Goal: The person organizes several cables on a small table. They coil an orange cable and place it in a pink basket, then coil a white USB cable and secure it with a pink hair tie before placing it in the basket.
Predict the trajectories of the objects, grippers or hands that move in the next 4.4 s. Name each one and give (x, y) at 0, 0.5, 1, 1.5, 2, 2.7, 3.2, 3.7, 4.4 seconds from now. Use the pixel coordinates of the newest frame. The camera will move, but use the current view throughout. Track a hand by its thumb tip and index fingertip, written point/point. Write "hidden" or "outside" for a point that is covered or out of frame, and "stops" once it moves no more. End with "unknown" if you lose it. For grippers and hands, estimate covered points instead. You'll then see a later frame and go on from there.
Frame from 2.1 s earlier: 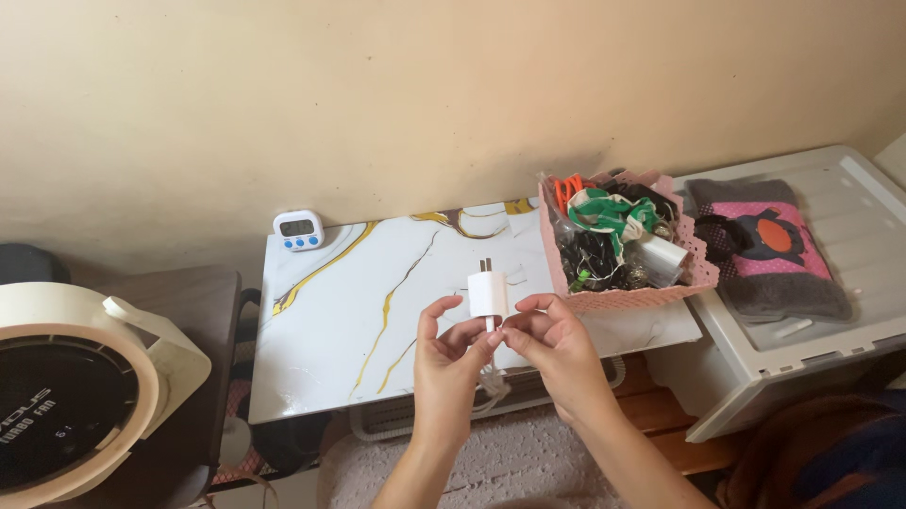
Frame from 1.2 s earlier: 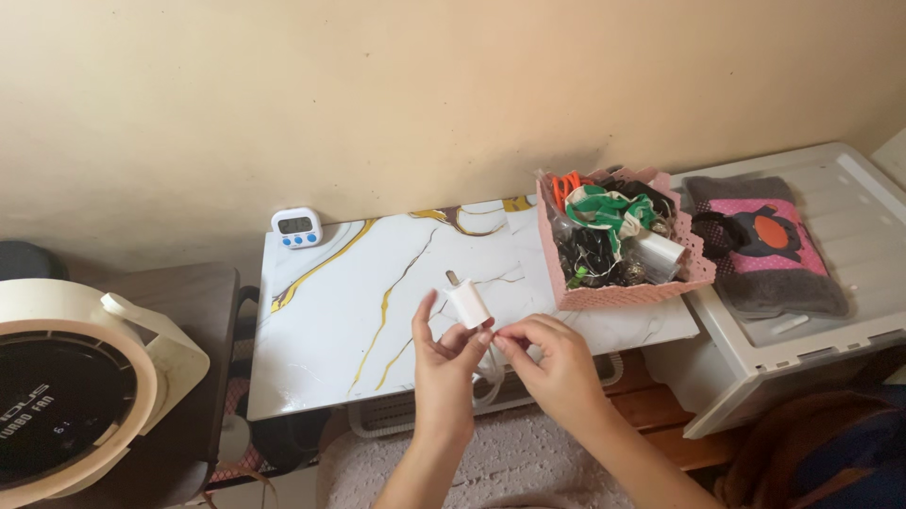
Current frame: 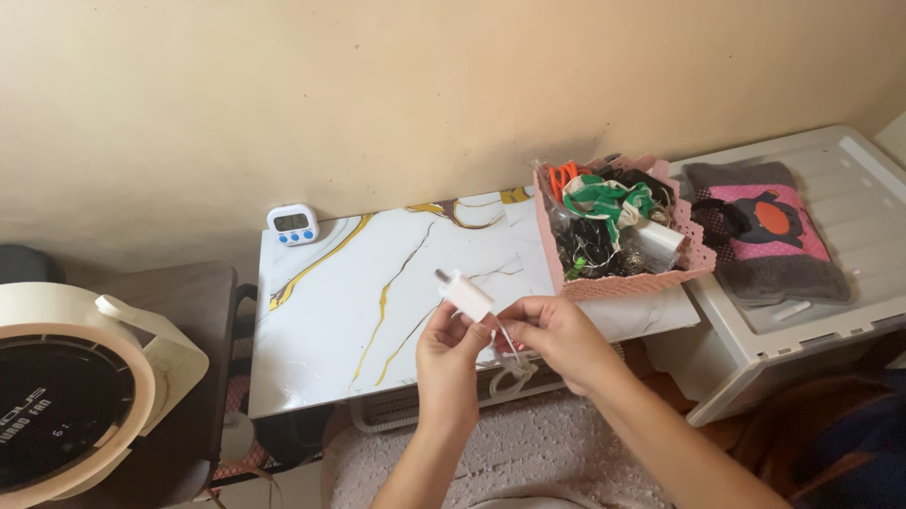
white charger with coiled USB cable: (467, 298) (475, 295) (457, 306) (459, 315) (459, 320) (460, 345) (464, 347) (474, 350) (463, 346)
pink spiral tie: (515, 344) (519, 340) (509, 326) (507, 324) (520, 321) (530, 332) (515, 343) (517, 347) (513, 335)
left hand: (487, 317)/(476, 295) (493, 318)/(468, 289) (485, 322)/(473, 301) (490, 327)/(468, 287) (475, 348)/(449, 290) (481, 344)/(466, 323) (487, 349)/(471, 328) (500, 359)/(484, 334) (487, 350)/(473, 327)
right hand: (504, 327)/(494, 327) (508, 323)/(499, 327) (508, 334)/(504, 325) (520, 330)/(505, 319) (509, 330)/(504, 319) (518, 343)/(515, 332) (529, 340)/(518, 337) (522, 344)/(519, 352) (524, 328)/(514, 303)

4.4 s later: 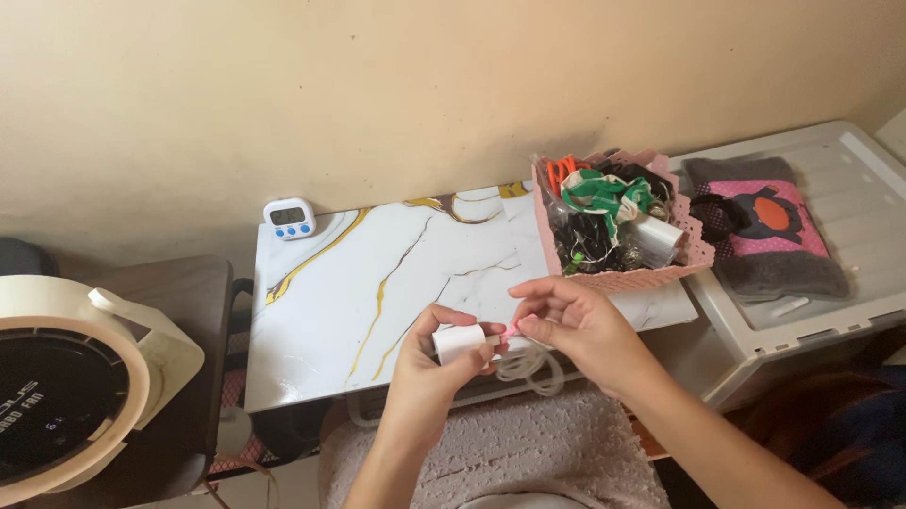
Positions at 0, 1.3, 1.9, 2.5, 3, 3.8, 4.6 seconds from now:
white charger with coiled USB cable: (460, 344) (451, 347) (445, 327) (447, 340) (456, 343) (447, 339) (441, 332)
pink spiral tie: (511, 332) (503, 362) (495, 318) (501, 328) (508, 336) (503, 333) (494, 309)
left hand: (484, 347)/(471, 325) (475, 370)/(470, 338) (471, 326)/(460, 309) (478, 345)/(462, 320) (483, 347)/(471, 326) (475, 354)/(464, 325) (467, 331)/(447, 310)
right hand: (523, 326)/(513, 300) (532, 365)/(507, 346) (515, 354)/(505, 342) (516, 335)/(503, 330) (521, 346)/(501, 322) (522, 318)/(508, 314) (505, 317)/(501, 283)

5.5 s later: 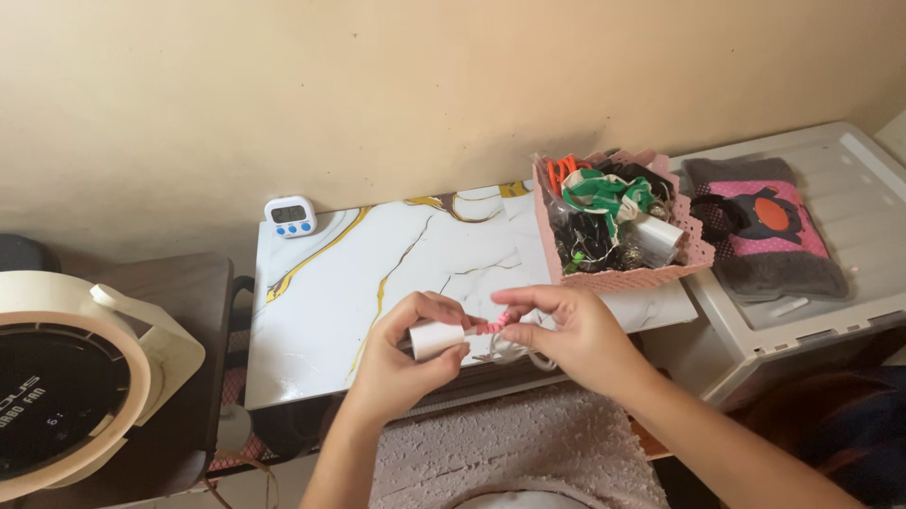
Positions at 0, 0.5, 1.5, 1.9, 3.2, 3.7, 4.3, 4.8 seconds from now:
white charger with coiled USB cable: (437, 339) (437, 327) (430, 338) (425, 317) (434, 338) (431, 337) (430, 331) (448, 322)
pink spiral tie: (494, 325) (495, 311) (491, 336) (486, 305) (494, 330) (486, 330) (481, 334) (487, 327)
left hand: (461, 352)/(453, 326) (464, 331)/(450, 309) (456, 351)/(447, 323) (453, 320)/(440, 301) (461, 350)/(454, 324) (454, 347)/(445, 322) (453, 343)/(447, 320) (461, 337)/(440, 274)
right hand: (506, 334)/(496, 312) (511, 319)/(511, 307) (507, 342)/(503, 340) (515, 328)/(513, 324) (514, 333)/(506, 338) (503, 337)/(495, 336) (495, 338)/(485, 344) (489, 335)/(475, 329)

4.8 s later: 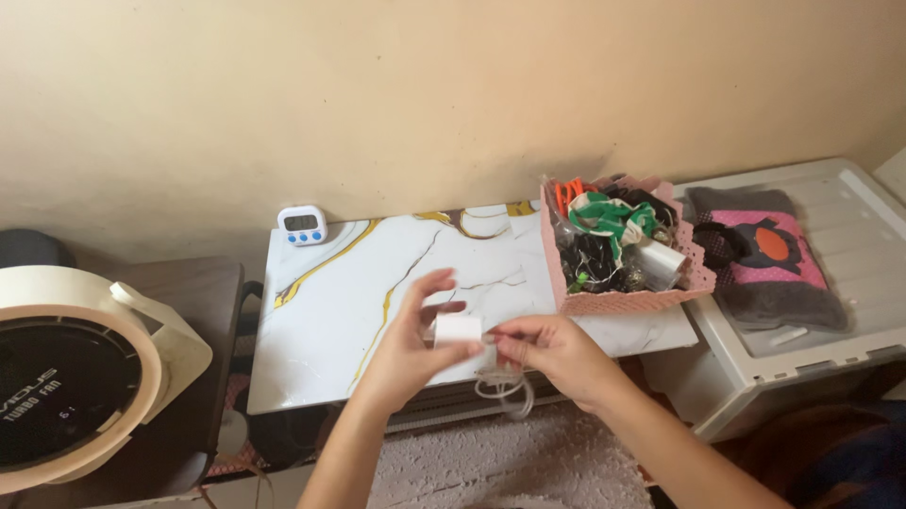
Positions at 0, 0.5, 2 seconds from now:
white charger with coiled USB cable: (459, 331) (471, 326) (634, 255)
pink spiral tie: (495, 338) (528, 331) hidden
left hand: (472, 346)/(453, 284) (475, 322)/(469, 297) (589, 246)/(593, 219)
right hand: (498, 346)/(484, 340) (554, 325)/(549, 292) (663, 266)/(668, 256)

